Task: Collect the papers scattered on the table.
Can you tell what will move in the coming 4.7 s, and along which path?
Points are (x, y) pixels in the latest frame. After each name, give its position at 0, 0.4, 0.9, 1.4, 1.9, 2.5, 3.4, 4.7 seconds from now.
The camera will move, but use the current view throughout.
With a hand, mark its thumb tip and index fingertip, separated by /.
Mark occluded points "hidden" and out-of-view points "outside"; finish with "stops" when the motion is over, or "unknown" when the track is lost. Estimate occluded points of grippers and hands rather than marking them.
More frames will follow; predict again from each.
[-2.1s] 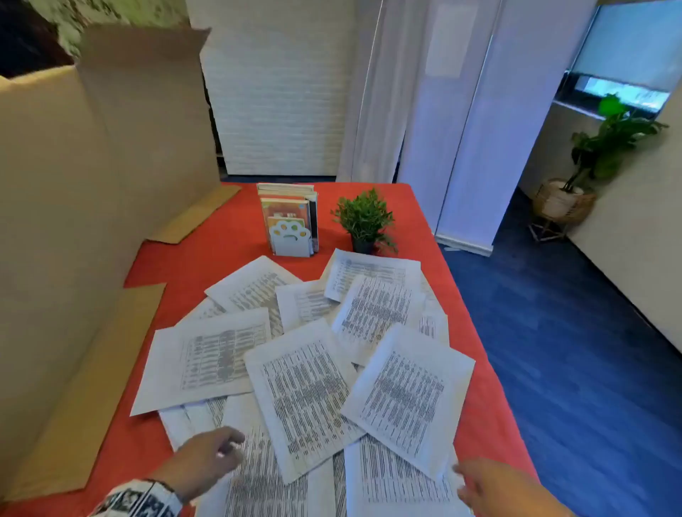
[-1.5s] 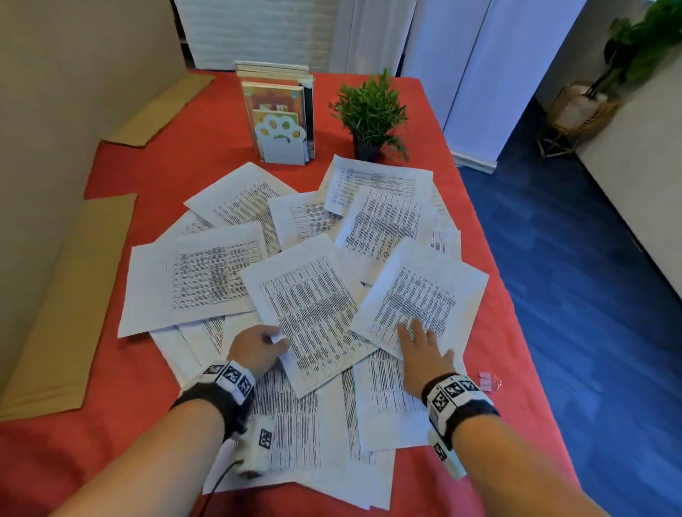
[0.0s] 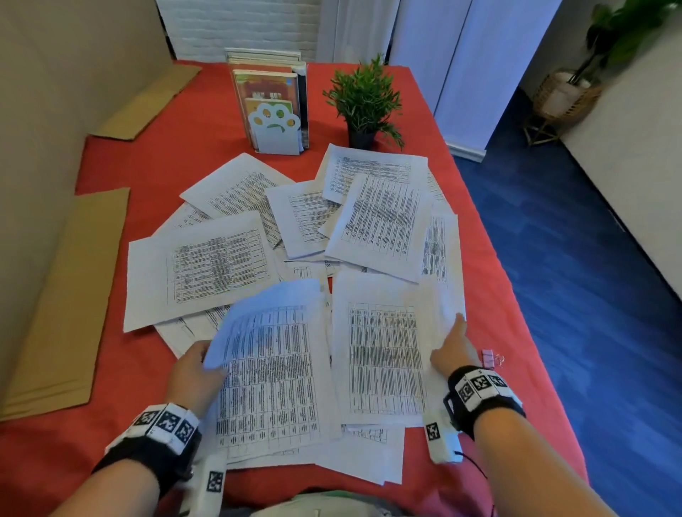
stack of printed papers: (385, 350) (385, 347) (325, 310) (348, 320) (356, 361) (368, 368) (308, 347) (230, 317)
printed paper sheets: (273, 371) (230, 343) hidden hidden hidden hidden hidden hidden
printed paper sheet: (205, 269) (205, 269) (205, 269) (206, 281) (239, 352) (224, 351) hidden hidden
left hand: (220, 372)/(218, 348) (195, 351)/(191, 346) (262, 302)/(270, 310) (208, 294)/(204, 308) (199, 357)/(198, 358) (183, 363)/(173, 350) (273, 373)/(261, 346) (190, 350)/(179, 332)
right hand: (440, 355)/(458, 320) (442, 338)/(428, 328) (374, 321)/(367, 309) (393, 320)/(388, 320) (405, 360)/(401, 362) (419, 363)/(412, 351) (355, 352)/(358, 339) (378, 312)/(376, 283)

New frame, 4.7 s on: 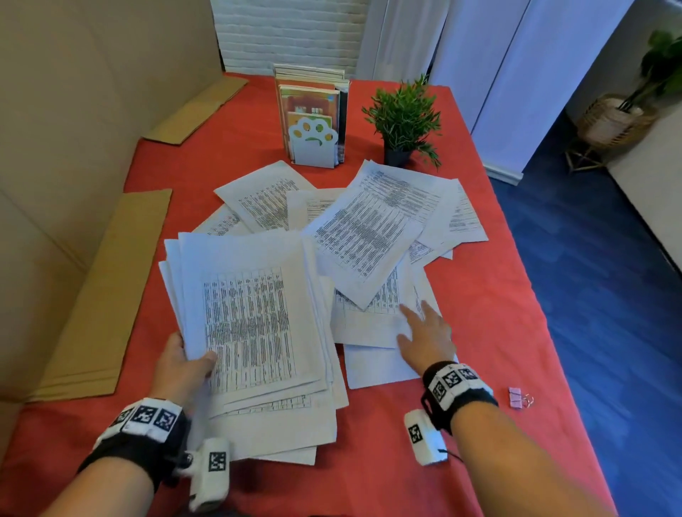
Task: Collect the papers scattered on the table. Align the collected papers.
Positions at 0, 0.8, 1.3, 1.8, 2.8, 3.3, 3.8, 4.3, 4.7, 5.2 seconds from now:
stack of printed papers: (254, 325) (310, 252) (344, 306) (345, 300) (473, 284) (494, 302) stops
stack of printed papers: (360, 241) (360, 241) (360, 241) (360, 241) (360, 241) (360, 241) (342, 232) (283, 276) (276, 335) (288, 355)
left hand: (213, 353)/(204, 334) (289, 309)/(279, 294) (298, 328)/(289, 281) (312, 325)/(300, 286) (284, 319)/(261, 306) (272, 307)/(242, 300) (283, 284)/(268, 279) (223, 331)/(221, 303) (221, 379)/(216, 360) (232, 358)/(232, 342)
right hand: (401, 334)/(401, 305) (390, 309)/(387, 280) (401, 332)/(407, 285) (375, 322)/(383, 303) (531, 325)/(526, 319) (470, 291)/(474, 265) (401, 277)/(392, 240) (365, 303)/(328, 291) (368, 347)/(328, 342) (345, 350)/(363, 316)

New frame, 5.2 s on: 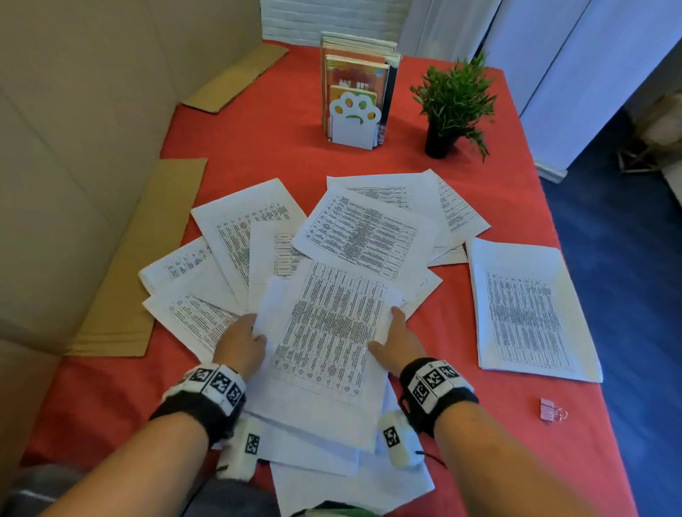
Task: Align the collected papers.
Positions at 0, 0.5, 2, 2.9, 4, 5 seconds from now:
stack of printed papers: (325, 343) (357, 348) (358, 320) (363, 324) (378, 348) (405, 284)
left hand: (260, 336)/(259, 319) (245, 308)/(245, 306) (288, 305)/(286, 298) (284, 317)/(282, 312) (278, 341)/(277, 327) (279, 313)/(269, 297)
right hand: (373, 340)/(394, 307) (414, 332)/(417, 339) (420, 324)/(433, 300) (413, 314)/(413, 317) (414, 342)/(411, 326) (439, 308)/(440, 294)

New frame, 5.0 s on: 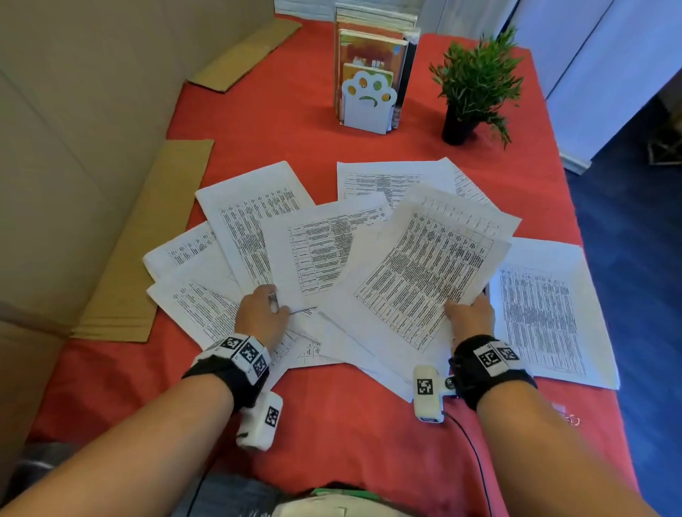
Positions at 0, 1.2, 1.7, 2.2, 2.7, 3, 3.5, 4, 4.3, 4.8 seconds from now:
stack of printed papers: (416, 282) (384, 308) (388, 329) (388, 335) (383, 298) (386, 299) (387, 326) (357, 324) (356, 329) (345, 327)
left hand: (283, 304)/(273, 287) (297, 339)/(301, 345) (258, 276)/(245, 276) (270, 263)/(272, 266) (241, 362)/(232, 305) (249, 343)/(229, 303) (252, 339)/(236, 311) (285, 344)/(288, 330) (306, 341)/(299, 317) (292, 308)/(285, 297)
right hand: (450, 305)/(451, 290) (421, 313)/(422, 302) (433, 331)/(427, 316) (429, 329)/(427, 308) (419, 302)/(425, 286) (423, 305)/(423, 290) (426, 334)/(427, 313) (402, 326)/(407, 303) (396, 331)/(399, 304) (394, 322)/(397, 294)

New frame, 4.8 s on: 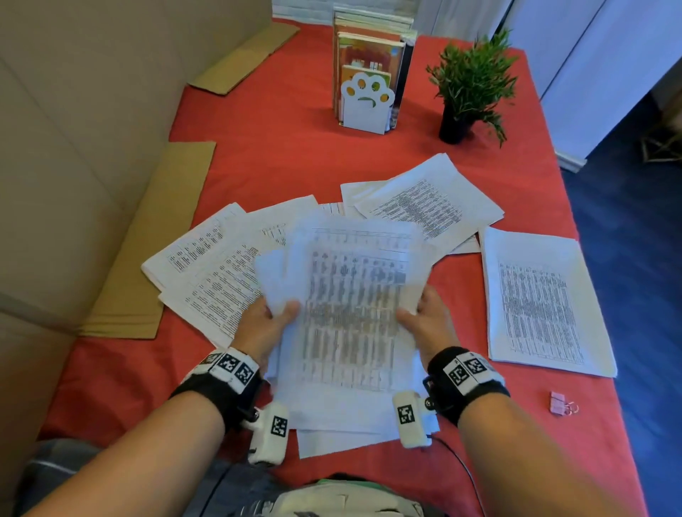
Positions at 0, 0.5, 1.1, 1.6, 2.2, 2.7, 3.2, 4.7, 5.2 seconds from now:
stack of printed papers: (350, 320) (386, 325) (351, 319) (334, 326) (297, 311) (291, 316) (309, 310) (354, 326) (365, 333)
left hand: (298, 301)/(290, 292) (237, 319)/(218, 294) (239, 330)/(245, 316) (280, 342)/(276, 325) (249, 324)/(243, 316) (240, 337)/(234, 324) (256, 281)/(252, 299) (298, 316)/(297, 318) (289, 296)/(265, 279)
right hand: (396, 315)/(399, 287) (435, 325)/(439, 314) (403, 315)/(406, 302) (423, 325)/(427, 301) (412, 294)/(402, 281) (410, 265)/(410, 246) (357, 339)/(349, 336) (419, 329)/(417, 324) (441, 329)/(433, 311)

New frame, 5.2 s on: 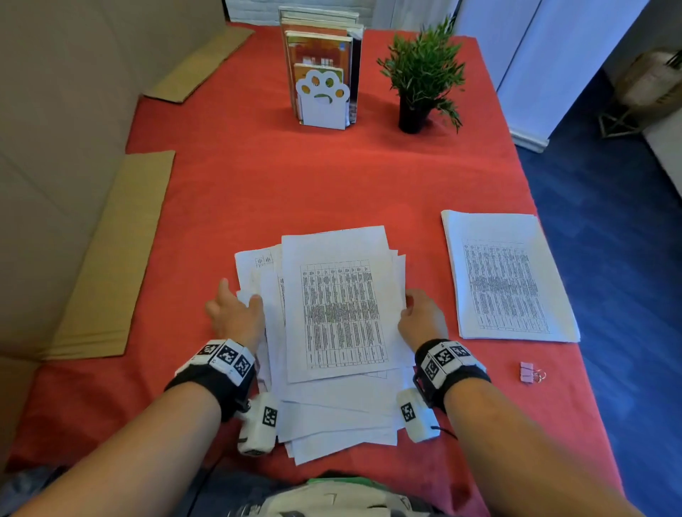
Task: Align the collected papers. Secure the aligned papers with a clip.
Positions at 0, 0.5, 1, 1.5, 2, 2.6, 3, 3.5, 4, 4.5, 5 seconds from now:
stack of printed papers: (336, 325) (332, 333) (317, 344) (318, 346) (316, 220) (328, 260) (330, 270) (330, 258) (322, 257) (336, 249) (334, 252)
left hand: (256, 296)/(231, 283) (280, 329)/(275, 310) (257, 321)/(229, 294) (284, 312)/(259, 297) (281, 251)/(261, 221) (295, 242)/(249, 215) (243, 181)/(215, 175) (286, 275)/(259, 227) (278, 269)/(270, 227) (285, 250)/(271, 230) (240, 176)/(226, 162)
right hand: (410, 314)/(402, 297) (399, 323)/(388, 290) (390, 318)/(385, 300) (376, 320)/(375, 292) (385, 250)/(386, 222) (376, 286)/(378, 243) (386, 298)/(375, 251) (377, 284)/(378, 253) (406, 243)/(391, 194) (378, 273)/(381, 244) (375, 281)/(383, 237)

